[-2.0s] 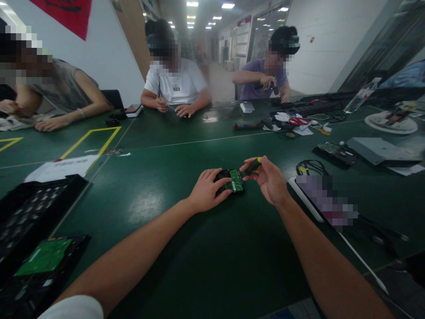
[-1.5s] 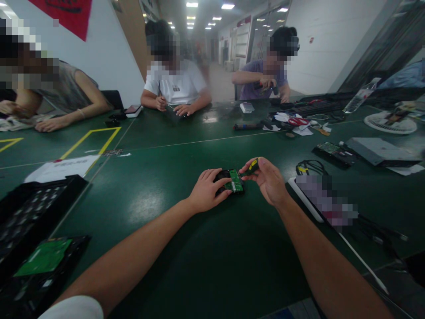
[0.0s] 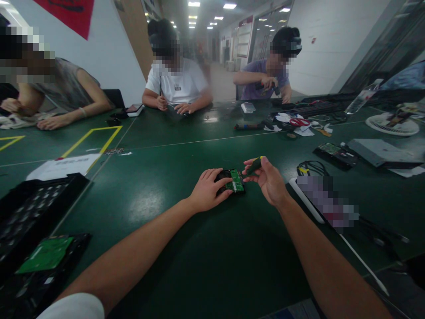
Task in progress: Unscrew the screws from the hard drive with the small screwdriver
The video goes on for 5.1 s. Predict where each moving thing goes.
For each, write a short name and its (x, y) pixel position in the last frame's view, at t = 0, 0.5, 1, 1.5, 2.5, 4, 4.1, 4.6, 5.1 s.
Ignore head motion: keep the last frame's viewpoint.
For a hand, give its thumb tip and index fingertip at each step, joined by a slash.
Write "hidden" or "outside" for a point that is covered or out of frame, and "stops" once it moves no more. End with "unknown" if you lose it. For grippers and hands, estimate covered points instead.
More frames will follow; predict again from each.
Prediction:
small green and yellow screwdriver: (253, 167) (255, 166) (253, 168) (255, 166) (252, 167) (243, 167) (243, 166) (250, 163) (251, 161)
right hand: (263, 156)/(248, 163) (270, 153)/(249, 161) (261, 158)/(250, 165) (267, 153)/(249, 163) (258, 159)/(252, 162) (242, 174)/(243, 157) (242, 174)/(244, 156) (247, 170)/(255, 152) (247, 169)/(256, 152)

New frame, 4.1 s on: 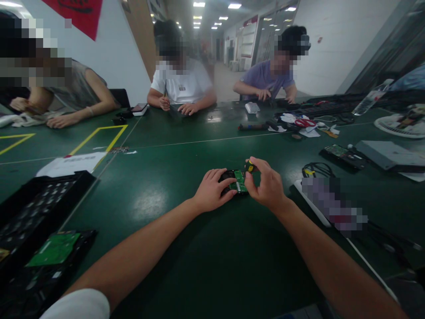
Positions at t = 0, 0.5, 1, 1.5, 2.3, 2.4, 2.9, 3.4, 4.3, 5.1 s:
small green and yellow screwdriver: (248, 167) (255, 165) stops
right hand: (247, 175)/(250, 158) (252, 171)/(261, 153) stops

